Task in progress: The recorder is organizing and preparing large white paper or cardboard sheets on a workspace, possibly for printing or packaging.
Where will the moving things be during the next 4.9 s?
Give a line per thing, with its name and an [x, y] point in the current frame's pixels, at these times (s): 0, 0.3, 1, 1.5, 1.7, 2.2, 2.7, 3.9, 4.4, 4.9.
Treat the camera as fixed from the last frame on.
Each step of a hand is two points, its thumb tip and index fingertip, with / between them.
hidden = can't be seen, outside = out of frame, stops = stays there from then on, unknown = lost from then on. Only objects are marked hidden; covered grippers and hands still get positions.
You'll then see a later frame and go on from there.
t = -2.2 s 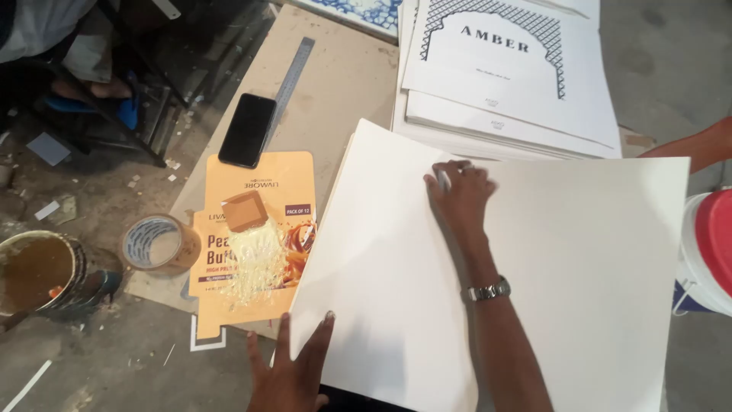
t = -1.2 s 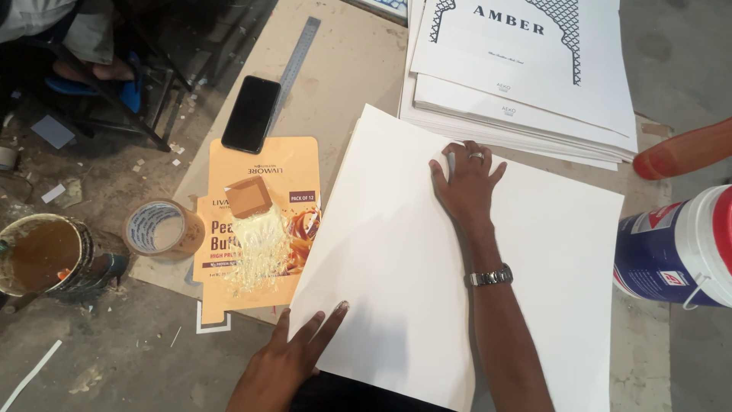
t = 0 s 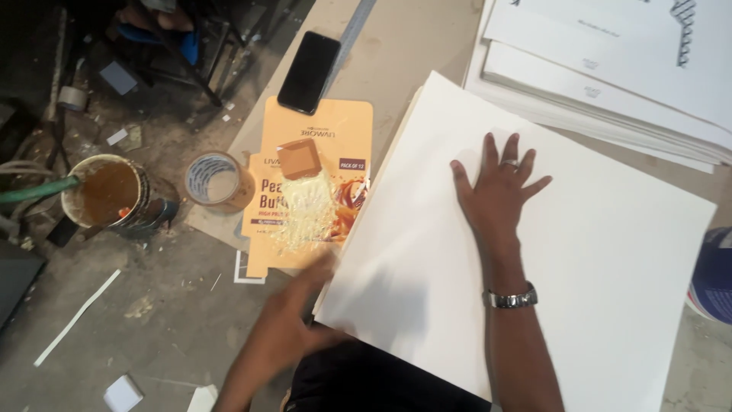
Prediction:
left hand: [349, 333]/[333, 255] [320, 227]/[309, 199] [319, 228]/[314, 210] [338, 188]/[353, 165] [397, 137]/[404, 111] [413, 88]/[424, 76] [403, 96]/[414, 92] [401, 86]/[418, 77] [385, 135]/[401, 131] [347, 250]/[358, 246]
right hand: [455, 165]/[493, 135] [459, 164]/[494, 138] [459, 164]/[493, 139] [452, 164]/[482, 135] [440, 165]/[479, 134] [448, 166]/[477, 138] [449, 165]/[478, 136] [449, 165]/[478, 137] [451, 164]/[481, 136] [458, 167]/[487, 142]

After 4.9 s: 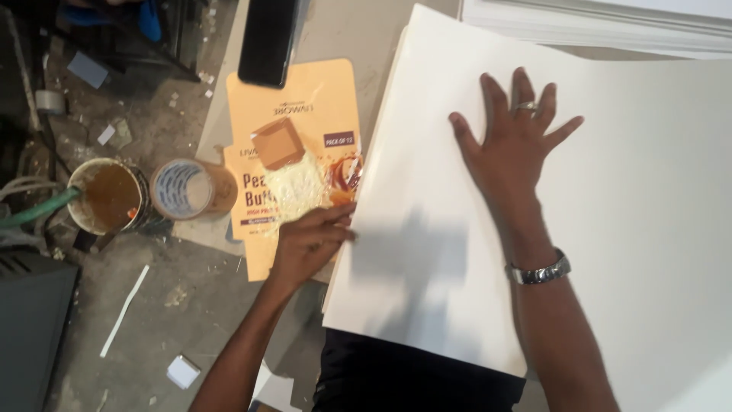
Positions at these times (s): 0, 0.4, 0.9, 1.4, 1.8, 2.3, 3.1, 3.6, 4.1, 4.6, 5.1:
left hand: [341, 238]/[351, 233] [317, 325]/[323, 320] [308, 299]/[321, 301] [312, 307]/[329, 299] [326, 226]/[353, 195] [374, 36]/[408, 4] [365, 41]/[398, 33] [374, 120]/[385, 119] [322, 235]/[354, 248] [319, 340]/[322, 350] [302, 322]/[331, 330]
right hand: [452, 120]/[486, 80] [457, 123]/[491, 83] [460, 121]/[495, 80] [463, 116]/[499, 76] [451, 116]/[499, 68] [439, 124]/[488, 75] [438, 126]/[488, 78] [440, 126]/[490, 75] [449, 130]/[498, 82] [459, 135]/[509, 84] [457, 132]/[508, 83]

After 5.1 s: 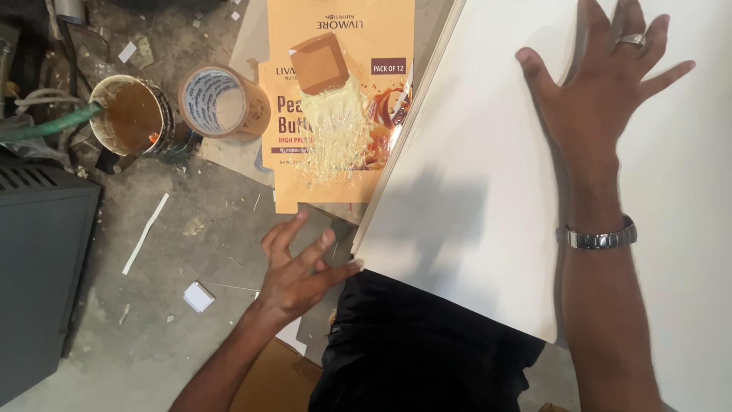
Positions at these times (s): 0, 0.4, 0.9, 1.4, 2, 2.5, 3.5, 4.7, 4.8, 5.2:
large white paper sheet: [600, 166] [600, 166] [600, 166] [600, 166] [600, 166] [600, 166] [605, 166] outside outside outside
left hand: [324, 257]/[356, 265] [334, 254]/[353, 263] [412, 101]/[418, 106] [415, 58]/[427, 73] outside outside [437, 341]/[459, 288] [482, 232]/[479, 179] [488, 233]/[477, 172] [486, 250]/[463, 196]
right hand: [519, 57]/[588, 2] [520, 60]/[589, 3] [517, 54]/outside [517, 50]/outside [520, 49]/outside [515, 60]/[580, 7] [542, 54]/[556, 46] outside outside outside

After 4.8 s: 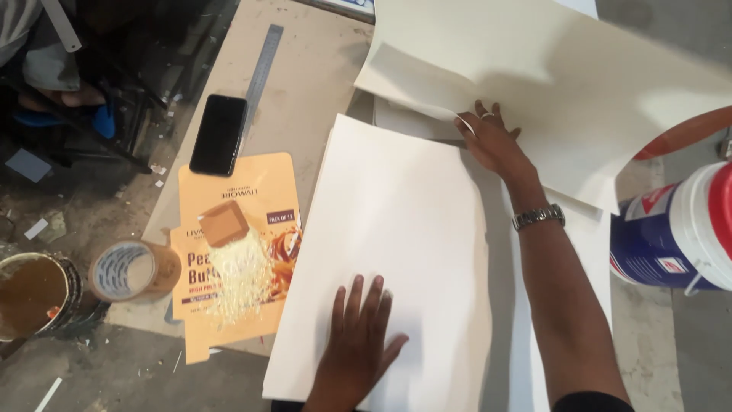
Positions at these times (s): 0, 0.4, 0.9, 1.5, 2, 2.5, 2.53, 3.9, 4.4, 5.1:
large white paper sheet: [549, 69] [525, 50] [522, 48] [537, 34] [526, 40] [401, 0] [401, 0] hidden hidden hidden
left hand: [406, 340]/[385, 292] [411, 355]/[383, 310] [410, 345]/[384, 297] [407, 344]/[385, 298] [407, 343]/[388, 295] [413, 341]/[389, 289] [413, 340]/[390, 287] [279, 263]/[274, 241] [257, 284]/[255, 264] [234, 311]/[245, 288]
right hand: [459, 124]/[456, 118] [439, 116]/[450, 113] [432, 127]/[448, 113] [438, 117]/[451, 110] [434, 119]/[448, 109] [426, 131]/[434, 114] [422, 143]/[429, 127] [383, 214]/[402, 182] [385, 213]/[405, 182] [389, 216]/[409, 185]

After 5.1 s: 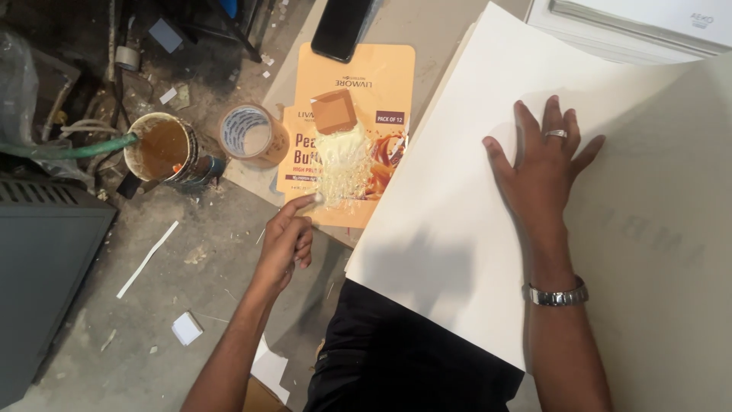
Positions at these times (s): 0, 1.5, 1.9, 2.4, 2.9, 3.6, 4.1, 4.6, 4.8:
left hand: [307, 220]/[319, 200] [256, 231]/[286, 217] [263, 200]/[312, 187] [429, 44]/[443, 19] [449, 18]/[457, 5] [440, 26]/[450, 21] [441, 20]/[455, 11] [438, 13]/[458, 4] [438, 14]/[456, 8]
right hand: [487, 144]/[520, 109] [490, 140]/[523, 104] [486, 135]/[518, 100] [469, 141]/[500, 100] stops

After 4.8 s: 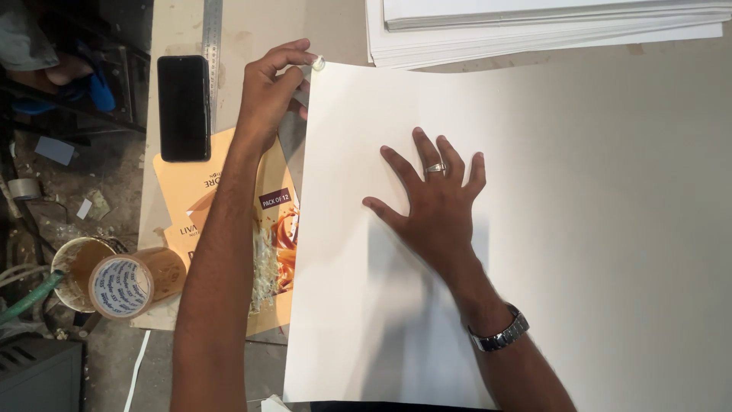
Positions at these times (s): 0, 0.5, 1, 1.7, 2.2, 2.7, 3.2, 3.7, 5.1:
left hand: [299, 77]/[317, 63] [300, 122]/[314, 114] [295, 251]/[311, 238] [281, 402]/[287, 408] [274, 381]/[292, 375] [259, 298]/[274, 277] [318, 83]/[331, 63] [307, 83]/[324, 72] [306, 276]/[313, 278]
right hand: [366, 203]/[386, 151] [371, 200]/[391, 151] [377, 206]/[400, 157] [393, 217]/[414, 174] [394, 219]/[413, 171] [385, 206]/[412, 158] [378, 210]/[402, 162] [379, 207]/[403, 162] [387, 206]/[415, 160]

